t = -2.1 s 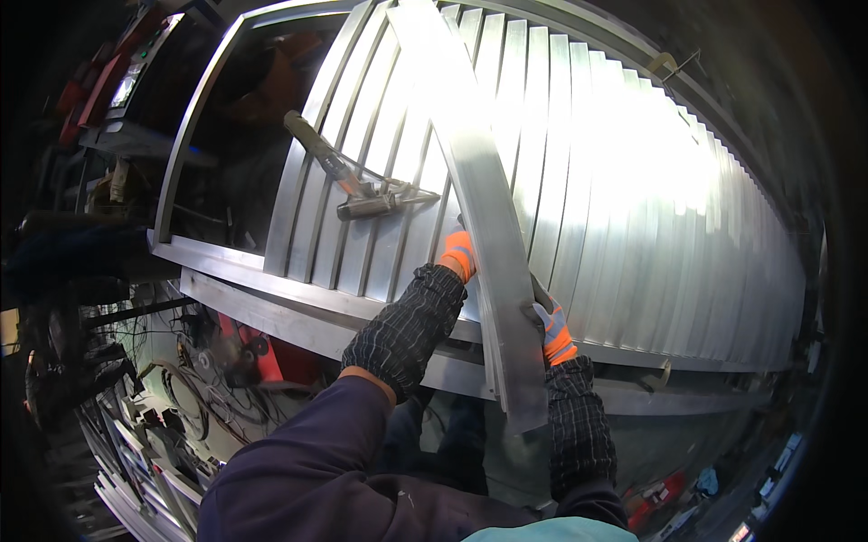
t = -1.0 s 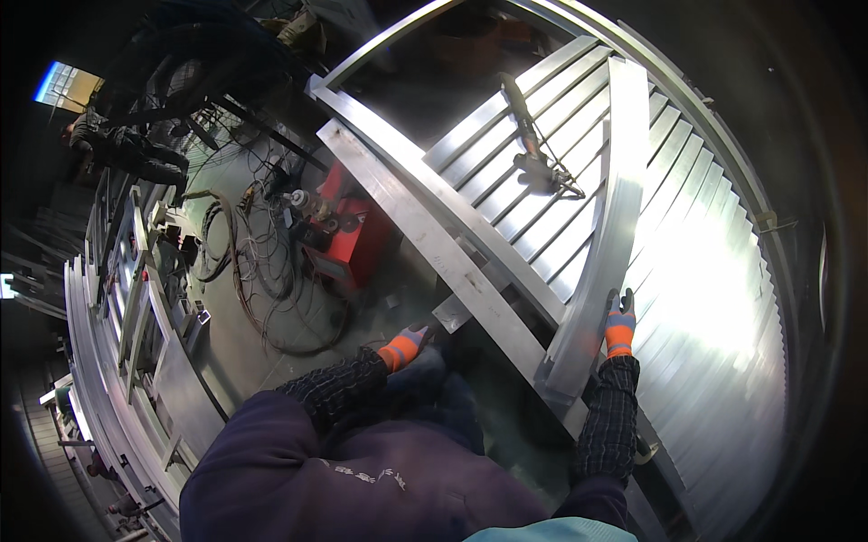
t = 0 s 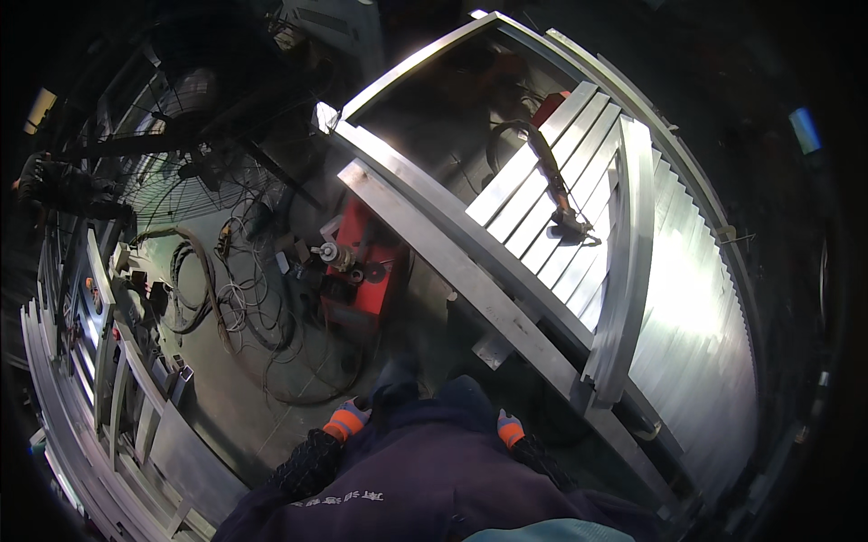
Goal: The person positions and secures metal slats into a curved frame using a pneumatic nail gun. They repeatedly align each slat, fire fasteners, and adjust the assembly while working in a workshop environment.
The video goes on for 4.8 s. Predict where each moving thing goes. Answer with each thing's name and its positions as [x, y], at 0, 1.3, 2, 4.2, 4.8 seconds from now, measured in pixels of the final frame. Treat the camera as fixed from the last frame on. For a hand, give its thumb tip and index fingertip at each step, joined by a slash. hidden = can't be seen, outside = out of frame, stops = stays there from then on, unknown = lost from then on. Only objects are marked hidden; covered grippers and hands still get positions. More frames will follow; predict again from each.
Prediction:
left hand: [373, 408]/[367, 398] [296, 299]/[307, 308] [441, 129]/[444, 120] [419, 85]/[410, 78] [421, 86]/[410, 79]
right hand: [491, 415]/[500, 416] [533, 314]/[535, 335] [521, 306]/[527, 325] [571, 280]/[569, 293] [552, 121]/[555, 125]

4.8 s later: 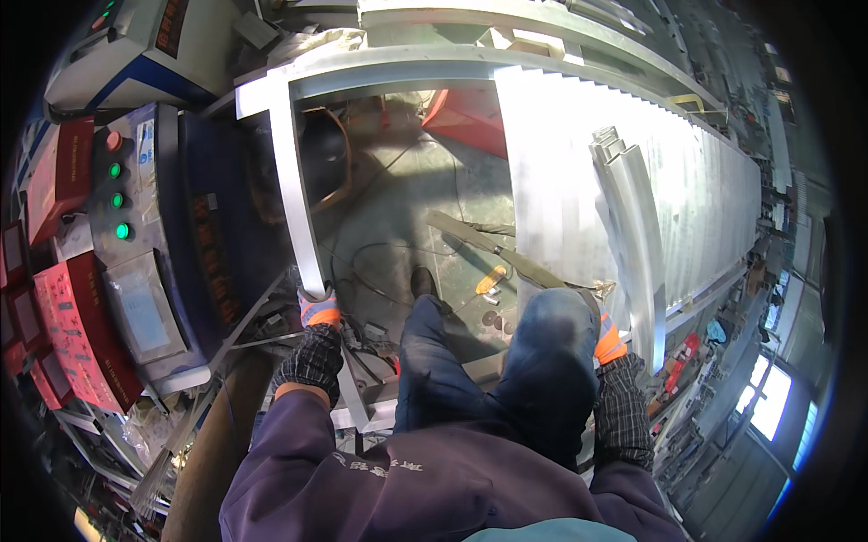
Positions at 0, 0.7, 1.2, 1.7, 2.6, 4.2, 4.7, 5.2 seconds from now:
welding gun with hose: [586, 291] [586, 291] [586, 291] [579, 299] [433, 429] [453, 438] [465, 429] [465, 429]
aluminium slat: hidden hidden hidden hidden hidden [650, 255] [510, 283] [481, 245]
left hand: [331, 285]/[307, 282] [331, 288]/[305, 286] [306, 288]/[289, 283] [308, 161]/[309, 156] [444, 156]/[444, 154] [622, 210]/[638, 196] [478, 121]/[523, 114] [479, 122]/[516, 124]
right hand: [570, 323]/[565, 302] [549, 275]/[536, 275] [537, 272]/[519, 269] [529, 273]/[526, 279] [408, 395]/[404, 397] [433, 407]/[430, 427] [502, 345]/[509, 342] [470, 290]/[469, 303]

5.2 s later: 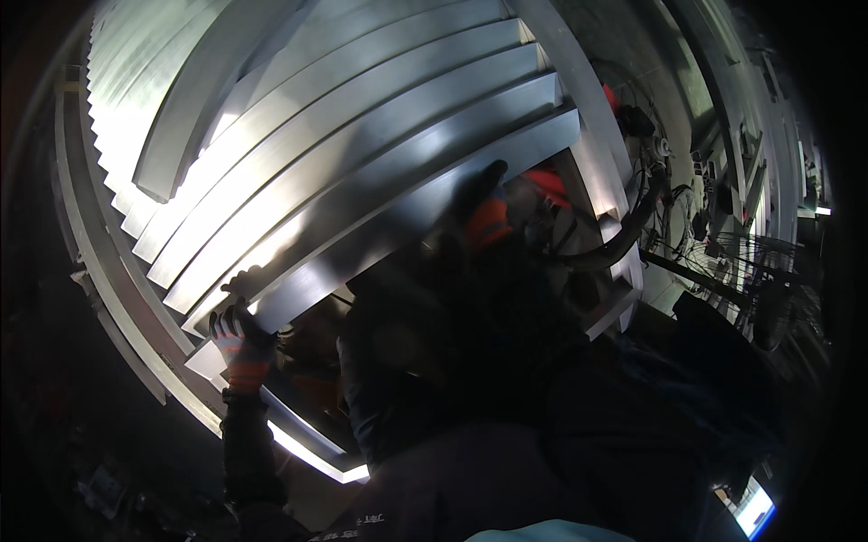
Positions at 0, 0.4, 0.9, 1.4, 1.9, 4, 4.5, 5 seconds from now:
welding gun with hose: [658, 187] [658, 187] [658, 187] [658, 187] [658, 187] [658, 187] [641, 176] [640, 178]
aluminium slat: [400, 224] [380, 235] [360, 237] [358, 224] [366, 214] [373, 219] [341, 250] [364, 235]
left hand: [268, 322]/[238, 294] [276, 313]/[255, 289] [280, 303]/[266, 281] [287, 297]/[269, 272] [292, 302]/[276, 269] [289, 298]/[268, 274] [285, 298]/[267, 270] [291, 304]/[258, 282]
right hand: [460, 185]/[478, 183] [456, 189]/[478, 179] [478, 168]/[485, 168] [505, 136]/[493, 143] [513, 130]/[505, 131] [579, 149]/[576, 128] [649, 154]/[650, 148] [634, 186]/[638, 179]

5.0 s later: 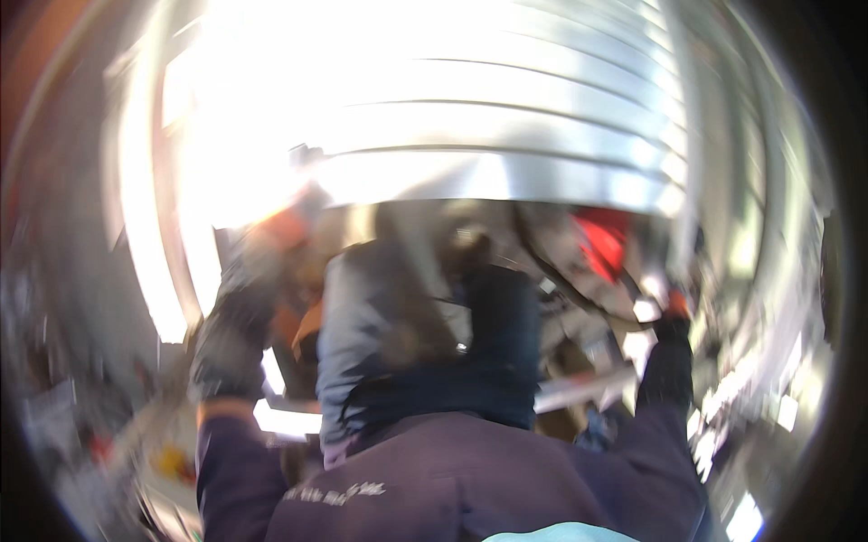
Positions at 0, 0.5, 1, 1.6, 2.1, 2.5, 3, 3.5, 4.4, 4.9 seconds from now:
welding gun with hose: [685, 278] [699, 300] [709, 307] hidden [186, 359] [240, 253] [248, 216] [243, 219] [248, 216] [258, 217]
aluminium slat: [454, 176] [492, 172] [460, 168] [418, 170] [394, 177] [455, 183] hidden hidden hidden [539, 175]
left hand: [332, 199]/[314, 155] [339, 192]/[321, 148] [344, 186]/[333, 142] [338, 184]/[340, 141] [336, 185]/[342, 148] [335, 198]/[336, 165] unknown
right hand: [670, 286]/[675, 281] [681, 302]/[684, 320] [683, 284]/[693, 286] [629, 274]/[631, 241] [415, 235]/[409, 242] [308, 288]/[331, 296] [278, 243]/[288, 258] [282, 250]/[294, 261] [278, 262]/[287, 267] [277, 243]/[280, 254]

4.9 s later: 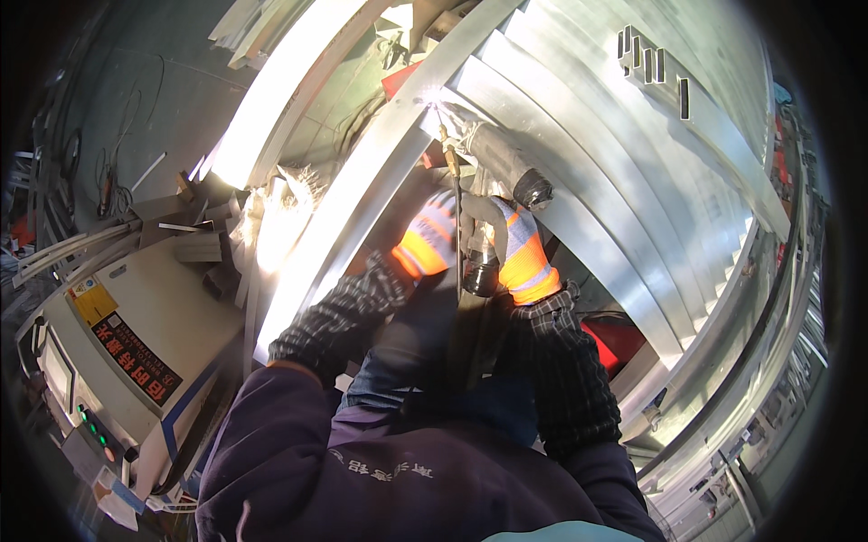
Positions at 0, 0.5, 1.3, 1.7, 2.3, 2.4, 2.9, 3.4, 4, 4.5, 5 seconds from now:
welding gun with hose: [502, 173] [495, 176] [541, 228] [679, 361] [584, 445] [586, 447] [581, 444] [585, 437] [594, 443] [597, 446] [587, 448]
aluminium slat: hidden hidden hidden hidden hidden hidden [750, 174] [748, 176] [653, 239] [656, 175] [641, 196]
right hand: [479, 201]/[467, 210] [468, 224]/[462, 215] [514, 275]/[517, 243] [634, 380]/[627, 361] [572, 448]/[573, 432] [576, 448]/[574, 434] [580, 442]/[573, 444] [575, 430]/[584, 434] [589, 436]/[585, 437] [587, 440]/[585, 441] [579, 434]/[580, 437]

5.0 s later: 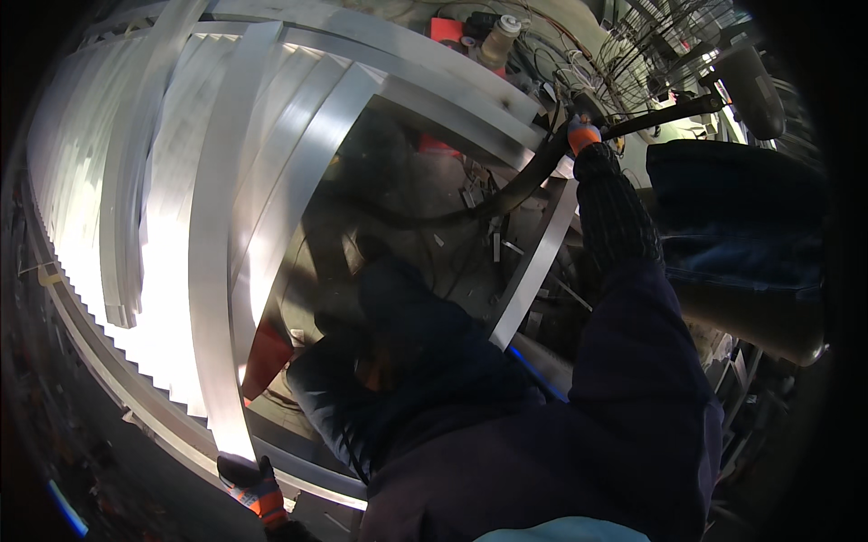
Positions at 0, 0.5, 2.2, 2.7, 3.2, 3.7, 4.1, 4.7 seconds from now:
welding gun with hose: [586, 108] [578, 111] [391, 98] stops
aluminium slat: [214, 217] [244, 234] [303, 303] [308, 296] [301, 310] [313, 308] [316, 301] [333, 301]
left hand: [261, 461]/[221, 458] [268, 464]/[246, 465] [259, 429]/[265, 423] [265, 418]/[268, 407] [256, 424]/[256, 416] [278, 425]/[285, 419] [275, 435]/[284, 431] [297, 445]/[290, 447]
right hand: [567, 122]/[574, 117] [539, 122]/[569, 111] [402, 146]/[403, 142] [404, 140]/[404, 139] [401, 135]/[408, 129] [398, 149]/[412, 141] [413, 106]/[419, 100] [427, 115]/[435, 97]

